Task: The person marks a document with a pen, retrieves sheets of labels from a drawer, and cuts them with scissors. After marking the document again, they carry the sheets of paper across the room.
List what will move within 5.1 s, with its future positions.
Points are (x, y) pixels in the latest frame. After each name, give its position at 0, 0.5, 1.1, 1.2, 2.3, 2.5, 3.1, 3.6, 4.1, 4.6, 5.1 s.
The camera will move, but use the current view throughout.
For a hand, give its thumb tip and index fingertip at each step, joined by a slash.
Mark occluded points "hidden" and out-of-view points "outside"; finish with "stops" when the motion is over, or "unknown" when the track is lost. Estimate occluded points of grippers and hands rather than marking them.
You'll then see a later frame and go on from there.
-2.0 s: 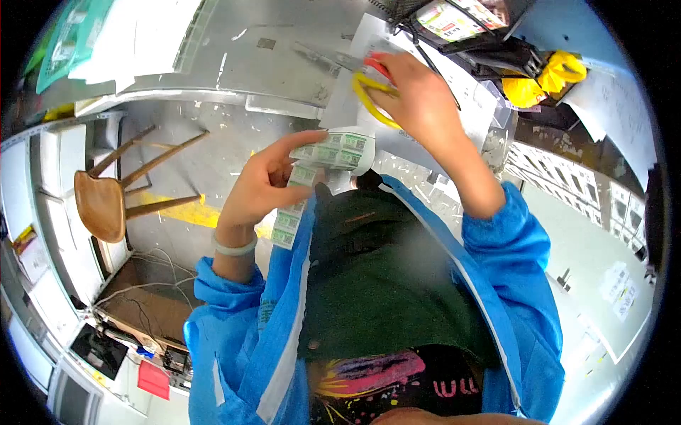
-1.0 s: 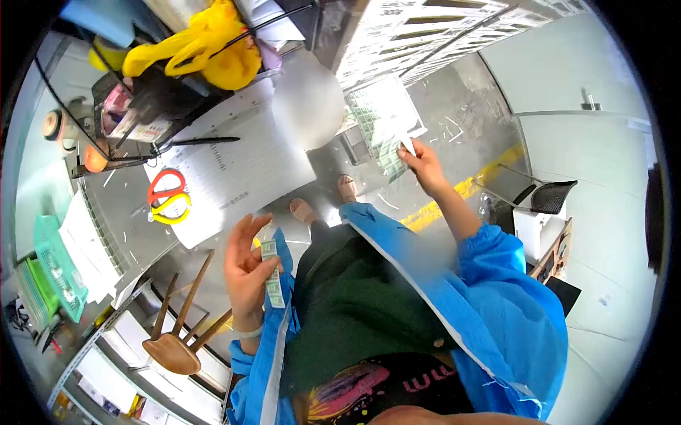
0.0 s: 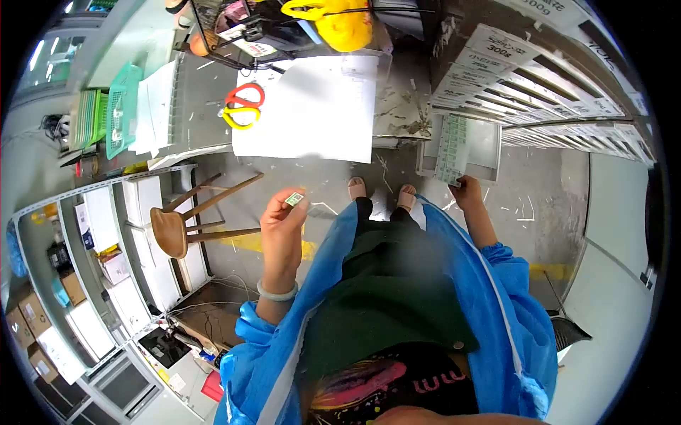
short strip of green labels: (295, 199) (269, 132) hidden hidden hidden hidden hidden hidden hidden hidden hidden
black pen on a coiled cord: (268, 67) (268, 67) (268, 67) (268, 67) (268, 67) (268, 67) (282, 112) (297, 119) (295, 121) (296, 118) (300, 116)
left hand: (301, 203)/(299, 191) (266, 138)/(265, 129) (284, 138)/(291, 130) (285, 140)/(292, 133) (257, 142)/(261, 126) stops
right hand: (456, 178)/(453, 175) (413, 183)/(409, 178) outside outside outside (276, 83)/(283, 63) (272, 115)/(278, 105) (276, 123)/(278, 117) (276, 124)/(277, 117) (277, 121)/(276, 114) (280, 117)/(280, 113)

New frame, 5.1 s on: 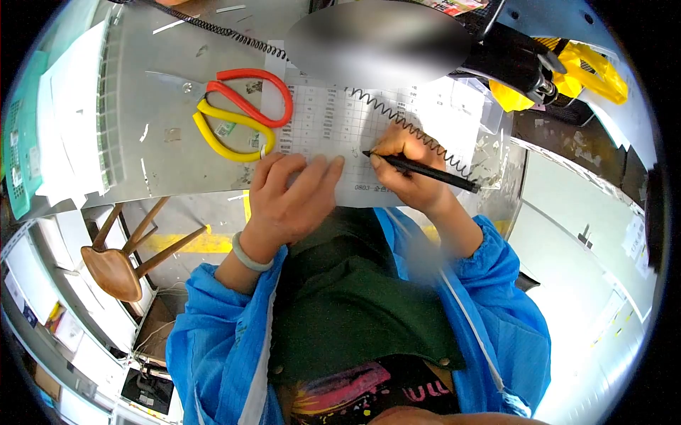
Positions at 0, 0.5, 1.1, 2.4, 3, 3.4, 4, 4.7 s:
black pen on a coiled cord: (420, 170) (451, 145) (436, 148) (398, 95) stops
left hand: (323, 189)/(336, 164) (325, 195)/(334, 171) (66, 178)/(60, 166) (335, 178)/(335, 175) (346, 185)/(349, 178) (408, 285)/(428, 278) (468, 308)/(465, 303) (535, 305)/(532, 298)
right hand: (372, 158)/(382, 156) (399, 144)/(408, 142) (389, 149)/(399, 148) (506, 404)/(541, 411) outside outside (512, 385)/(516, 385) (582, 314)/(595, 312)

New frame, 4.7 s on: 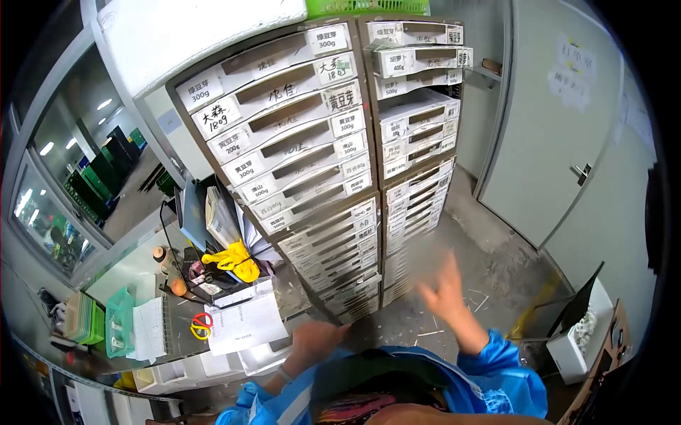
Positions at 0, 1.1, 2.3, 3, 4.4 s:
left hand: (340, 334)/(336, 332) (351, 342)/(340, 351) (341, 339)/(332, 338) (331, 351)/(325, 349) (342, 346)/(337, 339)
right hand: (416, 280)/(422, 256) (423, 106)/(429, 68) (428, 145)/(426, 112) stops

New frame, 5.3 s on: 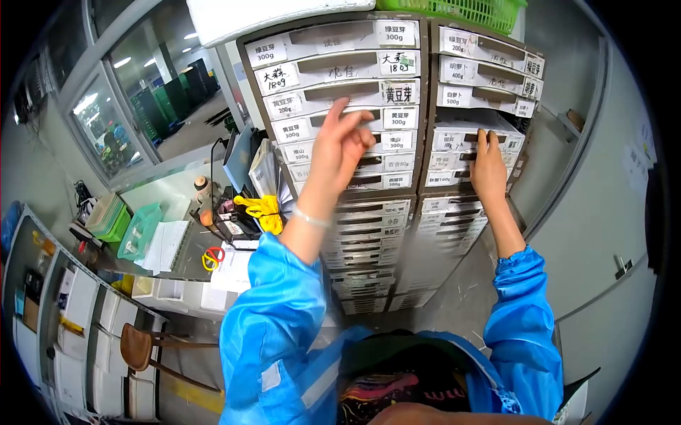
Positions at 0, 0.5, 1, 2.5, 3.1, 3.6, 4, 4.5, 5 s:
scissors with red and yellow handles: (212, 258) (212, 258) (212, 258) (212, 258) (212, 258) (212, 258) (212, 258) (208, 258) (233, 291)
white drawer labelled 200g: (340, 97) (349, 128) (351, 190) (357, 158) (357, 158) (357, 158) hidden hidden hidden
long sheet of green labels: hidden hidden (348, 105) (330, 45) (235, 199) (167, 269) (193, 282) (192, 277) (194, 269)
left hand: (359, 121)/(353, 104) (359, 166)/(352, 125) (345, 275)/(366, 184) (221, 119)/(228, 99) (209, 282)/(208, 269) (178, 294)/(179, 290) (195, 295)/(195, 292) (196, 291)/(203, 288) (206, 286)/(208, 282)
right hand: (480, 161)/(484, 130) (482, 157)/(484, 128) (399, 101)/(391, 84) outside (273, 289)/(268, 262) (255, 298)/(255, 290) (230, 278)/(229, 270) (211, 260)/(213, 253) (225, 302)/(234, 299)

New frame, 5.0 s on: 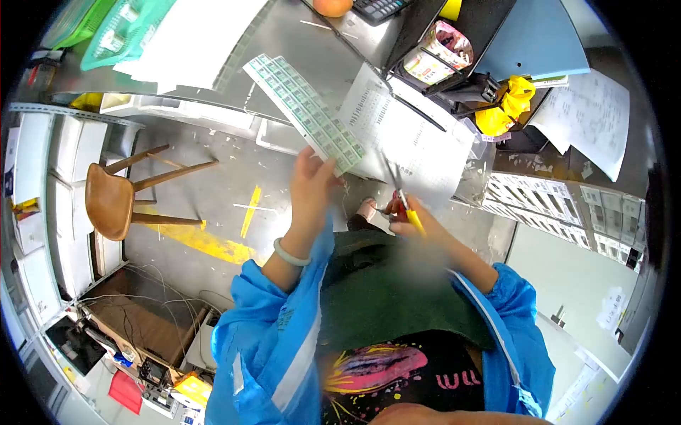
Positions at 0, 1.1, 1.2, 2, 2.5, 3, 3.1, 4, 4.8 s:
scissors with red and yellow handles: (403, 202) (377, 208) (377, 209) (371, 211) (370, 209) (368, 210) (367, 211) (363, 203) (353, 184)
long sheet of green labels: (305, 113) (309, 123) (309, 124) (304, 135) (307, 138) (304, 142) (304, 143) (319, 143) (322, 134)
long strip of green labels: hidden hidden hidden hidden hidden hidden hidden (339, 196) (331, 174)
left hand: (330, 160)/(325, 145) (335, 168)/(323, 148) (336, 169)/(324, 149) (335, 183)/(320, 157) (337, 187)/(327, 161) (320, 173)/(321, 161) (313, 166)/(318, 158) (330, 180)/(340, 177) (337, 186)/(346, 182)
right hand: (388, 224)/(393, 211) (368, 215)/(373, 225) (368, 215)/(373, 226) (364, 216)/(368, 226) (362, 216)/(365, 225) (358, 215)/(364, 227) (358, 217)/(364, 229) (354, 203)/(364, 223) (346, 183)/(346, 203)

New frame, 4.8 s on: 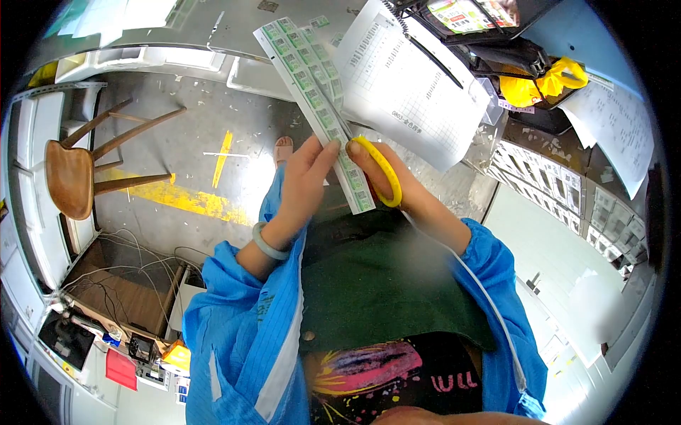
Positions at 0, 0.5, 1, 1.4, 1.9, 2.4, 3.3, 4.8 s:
scissors with red and yellow handles: (354, 143) (348, 130) (348, 119) (351, 109) (347, 106) (343, 106) (420, 41) (479, 147)
long sheet of green labels: (316, 76) (318, 76) (325, 74) (332, 70) (335, 65) (335, 68) (343, 129) hidden
long strip of green labels: (325, 127) (322, 127) (329, 136) (332, 139) (326, 138) (306, 108) (313, 142) (463, 248)
left hand: (333, 145)/(343, 138) (339, 153)/(348, 157) (344, 165)/(353, 169) (347, 171)/(358, 169) (322, 132)/(316, 111) (316, 106)/(326, 102) (332, 150)/(331, 134) (454, 254)/(452, 241)
right hand: (346, 144)/(342, 165) (337, 128)/(328, 151) (332, 112)/(330, 136) (337, 92)/(323, 115) (343, 79)/(318, 107) (343, 83)/(332, 129) (397, 83)/(391, 52) (592, 389)/(594, 394)

